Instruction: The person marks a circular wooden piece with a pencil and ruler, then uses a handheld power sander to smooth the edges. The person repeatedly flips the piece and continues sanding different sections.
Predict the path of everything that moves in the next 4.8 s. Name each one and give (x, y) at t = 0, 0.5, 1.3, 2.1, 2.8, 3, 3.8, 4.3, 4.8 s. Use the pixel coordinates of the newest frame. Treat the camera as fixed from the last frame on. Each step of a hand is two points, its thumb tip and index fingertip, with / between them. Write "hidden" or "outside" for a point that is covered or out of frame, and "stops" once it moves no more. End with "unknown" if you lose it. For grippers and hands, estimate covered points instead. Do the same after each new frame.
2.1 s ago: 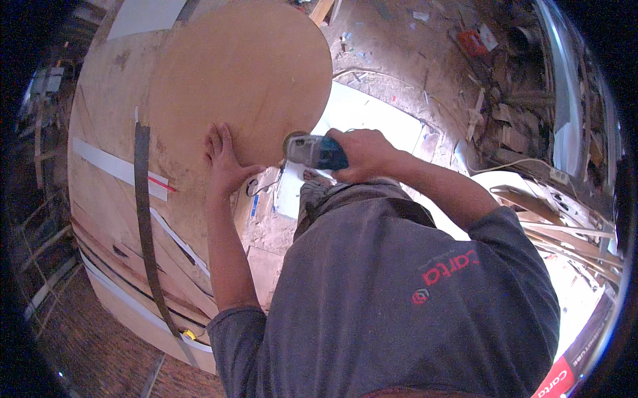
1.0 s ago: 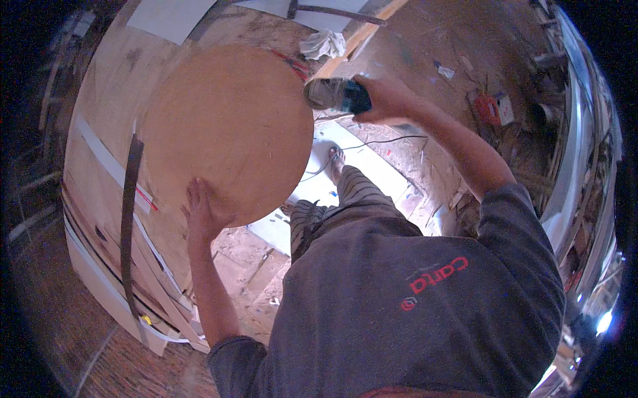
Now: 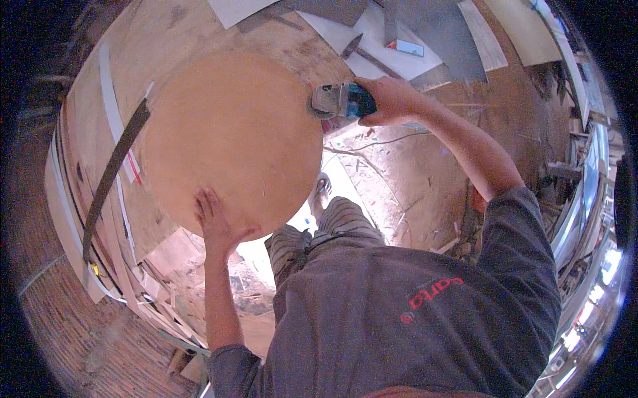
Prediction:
teal handheld power sander (angle grinder): (348, 100) (331, 68) (237, 268) (122, 283) (194, 305) (242, 290) (375, 81) (356, 24) (414, 127)
left hand: (257, 229)/(206, 190) (258, 233)/(207, 191) (220, 224)/(188, 186) (168, 249)/(147, 239) (182, 225)/(160, 210) (227, 221)/(200, 196) (274, 230)/(227, 191) (270, 239)/(222, 193) (270, 234)/(232, 188)
right hand: (365, 123)/(355, 88) (348, 98)/(340, 60) (317, 248)/(318, 215) (189, 236)/(192, 204) (270, 264)/(278, 233) (305, 252)/(317, 219) (361, 129)/(355, 100) (342, 76)/(336, 49) (444, 103)/(402, 108)

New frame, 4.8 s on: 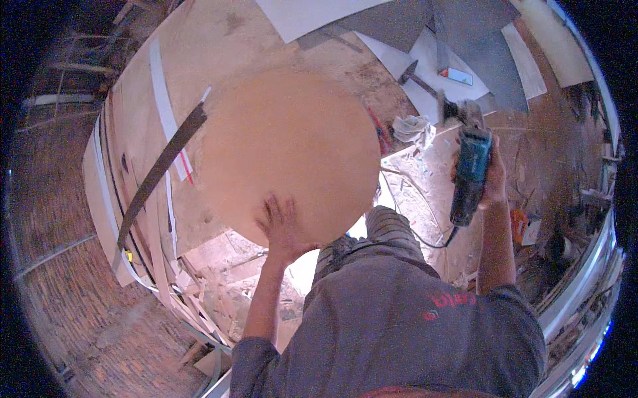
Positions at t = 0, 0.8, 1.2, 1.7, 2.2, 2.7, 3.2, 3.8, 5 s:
round wooden piece with white edge banding: (291, 159) (292, 158) (292, 158) (292, 158) (292, 158) (288, 162) (279, 167) (240, 135) (273, 143)
teal handheld power sander (angle grinder): (472, 165) (395, 274) (405, 203) (419, 83) (363, 51) (365, 57) (371, 59) stops
left hand: (319, 245)/(286, 198) (374, 283)/(380, 260) (404, 244)/(394, 207) (383, 216)/(365, 210) (316, 244)/(321, 244) (304, 236)/(309, 224) (293, 246)/(298, 234) (218, 242)/(232, 185) (220, 235)/(222, 223)
right hand: (492, 136)/(454, 138) (418, 256)/(402, 216) (391, 200)/(388, 177) (409, 103)/(413, 81) (365, 69)/(370, 57) (373, 78)/(379, 53) (362, 239)/(324, 223) (279, 152)/(202, 136) (374, 79)/(367, 71)

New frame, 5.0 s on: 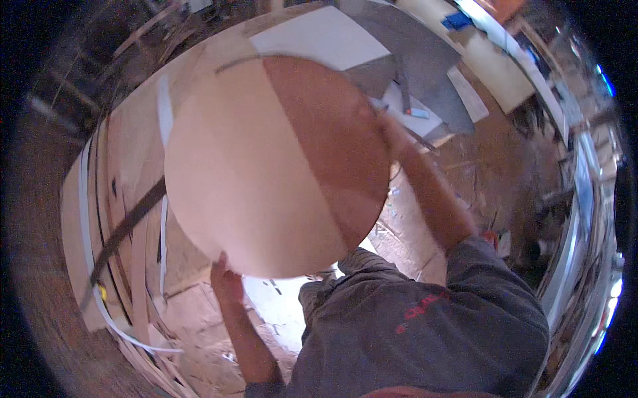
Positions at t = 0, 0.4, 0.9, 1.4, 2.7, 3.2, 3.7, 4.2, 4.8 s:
round wooden piece with white edge banding: (278, 166) (279, 194) (282, 185) (288, 183) (264, 197) (274, 191) (272, 191) (262, 198) (267, 196)
metal try square with blue and red handle: (406, 97) (406, 97) (406, 97) (406, 97) (401, 195) (384, 168) (384, 150) (341, 148) (334, 145)
left hand: (221, 255)/(221, 246) (198, 194)/(199, 190) (188, 157)/(176, 153) (363, 260)/(354, 262) (238, 270)/(242, 268) (328, 186)/(292, 170) (321, 173)/(290, 165) (265, 183)/(238, 177) (260, 186)/(236, 178)
right hand: (363, 107)/(355, 106) (351, 215)/(351, 217) (351, 246)/(351, 239) (404, 126)/(403, 114) (405, 239)/(408, 221) (402, 217)/(396, 205) (406, 195)/(400, 188) (360, 177)/(355, 172) (357, 173)/(353, 172)

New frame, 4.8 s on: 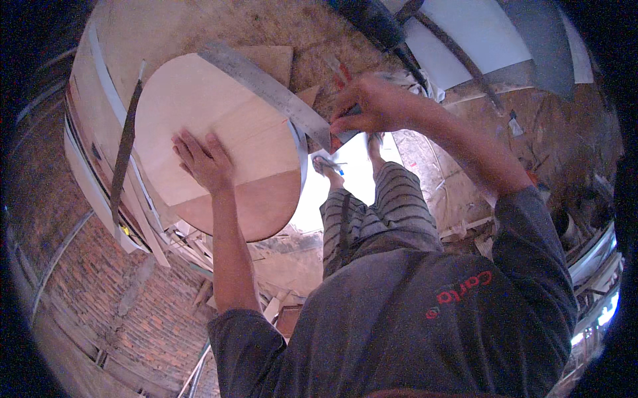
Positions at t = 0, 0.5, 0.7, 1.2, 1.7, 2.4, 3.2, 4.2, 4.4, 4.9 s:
metal try square with blue and red handle: (281, 99) (280, 96) (274, 94) (274, 94) (275, 105) (294, 124) (308, 145) (307, 157) (303, 153) (286, 154)
right hand: (339, 131)/(337, 121) (330, 126)/(329, 116) (327, 122)/(327, 116) (327, 126)/(326, 117) (324, 146)/(325, 138) (350, 161)/(351, 155) (343, 185)/(346, 179) (341, 184)/(343, 178) (340, 186)/(341, 181) (323, 186)/(327, 179)

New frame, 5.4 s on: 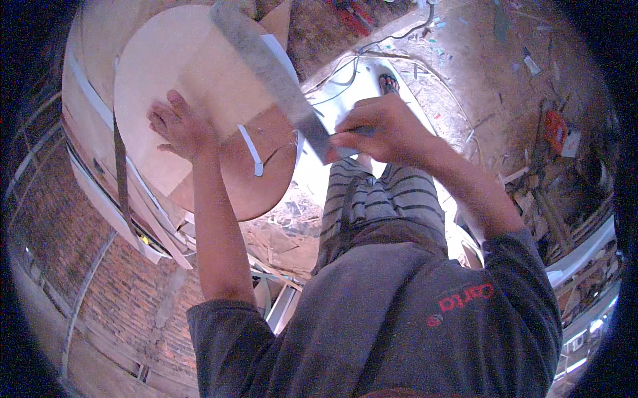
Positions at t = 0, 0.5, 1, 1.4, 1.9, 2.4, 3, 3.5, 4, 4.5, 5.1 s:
metal try square with blue and red handle: (283, 94) (273, 106) (311, 121) (291, 145) (266, 148) (303, 160) (277, 167) (274, 177) (263, 187) (249, 186) (247, 187)
left hand: (190, 96)/(158, 100) (201, 93)/(168, 80) (205, 83)/(162, 72) (182, 73)/(154, 88) (185, 72)/(149, 87) (198, 95)/(171, 67) unknown
right hand: (336, 136)/(338, 130) (321, 153)/(327, 145) (336, 174)/(341, 166) (319, 192)/(325, 184) (292, 190)/(296, 183) (314, 204)/(318, 198) (286, 208)/(290, 203) (277, 215)/(283, 212) (260, 221)/(267, 216) (246, 219)/(252, 213) (236, 217)/(242, 214)

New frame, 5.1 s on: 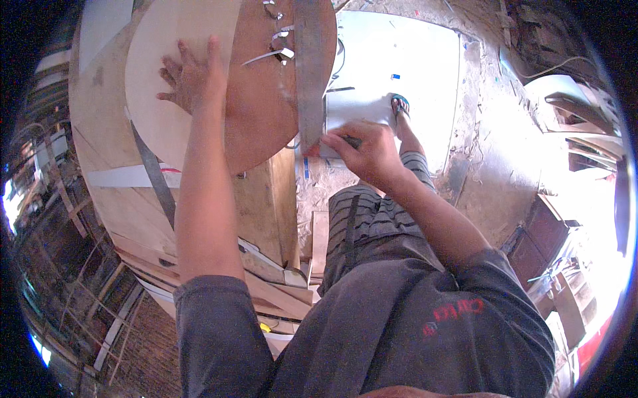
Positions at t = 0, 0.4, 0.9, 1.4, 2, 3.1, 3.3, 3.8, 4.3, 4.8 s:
round wooden piece with white edge banding: hidden hidden (227, 61) (223, 59) stops
metal try square with blue and red handle: (310, 84) (295, 88) (293, 94) (417, 23) outside (337, 34) (318, 49) (322, 53) (294, 64) (300, 89)
right hand: (332, 141)/(337, 137) (317, 144)/(323, 141) (322, 141)/(327, 137) (389, 53)/(397, 56) (322, 22)/(336, 12) (363, 101)/(372, 84) (343, 110)/(354, 96) (336, 110)/(336, 106) (320, 120)/(327, 114) (316, 147)/(328, 140)

